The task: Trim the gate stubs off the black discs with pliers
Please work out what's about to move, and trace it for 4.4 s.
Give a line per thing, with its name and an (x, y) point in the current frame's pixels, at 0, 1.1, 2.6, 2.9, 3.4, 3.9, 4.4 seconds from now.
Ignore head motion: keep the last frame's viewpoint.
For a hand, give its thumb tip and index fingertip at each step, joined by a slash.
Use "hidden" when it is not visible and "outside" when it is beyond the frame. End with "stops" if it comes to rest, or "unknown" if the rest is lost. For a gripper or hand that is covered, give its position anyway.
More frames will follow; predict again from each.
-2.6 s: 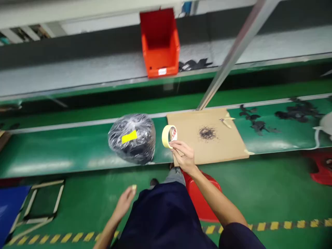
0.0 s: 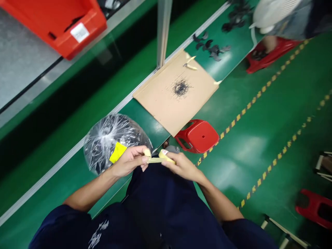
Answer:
roll of yellow masking tape: (167, 158) (171, 123) outside outside outside hidden hidden
strip of yellow masking tape: (154, 160) (159, 118) (106, 168) (131, 148) (167, 118) (166, 125) (160, 124)
left hand: (149, 155)/(146, 159) (154, 112)/(154, 114) (98, 174)/(101, 176) unknown
right hand: (161, 160)/(166, 164) (167, 122)/(159, 119) outside outside outside (160, 125)/(154, 123) (161, 121)/(157, 121)

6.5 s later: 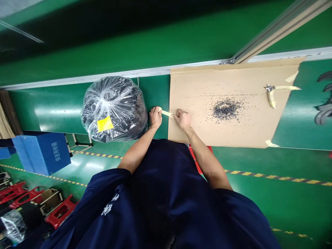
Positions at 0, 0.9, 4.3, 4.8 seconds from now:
strip of yellow masking tape: (167, 113) (168, 114) (174, 124) (174, 124)
small pile of curved black plastic pieces: (325, 100) (325, 100) (320, 95) (321, 98)
left hand: (161, 109)/(161, 111) (164, 119)/(165, 112) outside outside
right hand: (172, 113)/(174, 115) (171, 127)/(171, 117) unknown

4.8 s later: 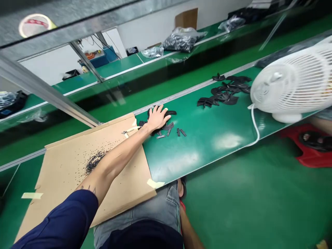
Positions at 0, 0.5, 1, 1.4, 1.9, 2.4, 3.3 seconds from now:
small pile of curved black plastic pieces: (162, 123) (153, 122) (159, 125) stops
large pile of curved black plastic pieces: (227, 91) (227, 91) (227, 91) (223, 98) (221, 103) (216, 105) (210, 125)
left hand: (171, 117)/(169, 111) (169, 130)/(171, 131) (183, 131)/(186, 130) (200, 102)/(200, 101) (221, 89)/(224, 84) (216, 104)/(212, 99) (208, 130)/(205, 122)

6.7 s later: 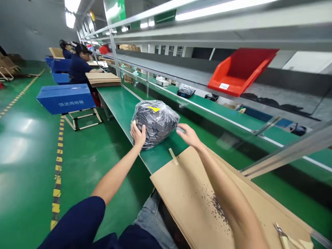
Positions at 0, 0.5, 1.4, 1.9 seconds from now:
left hand: (139, 125)/(133, 122) (137, 120)/(137, 117) (162, 126)/(164, 126) (168, 138)/(165, 139)
right hand: (172, 122)/(174, 119) (162, 123)/(164, 128) (173, 123)/(170, 122) (171, 134)/(169, 127)

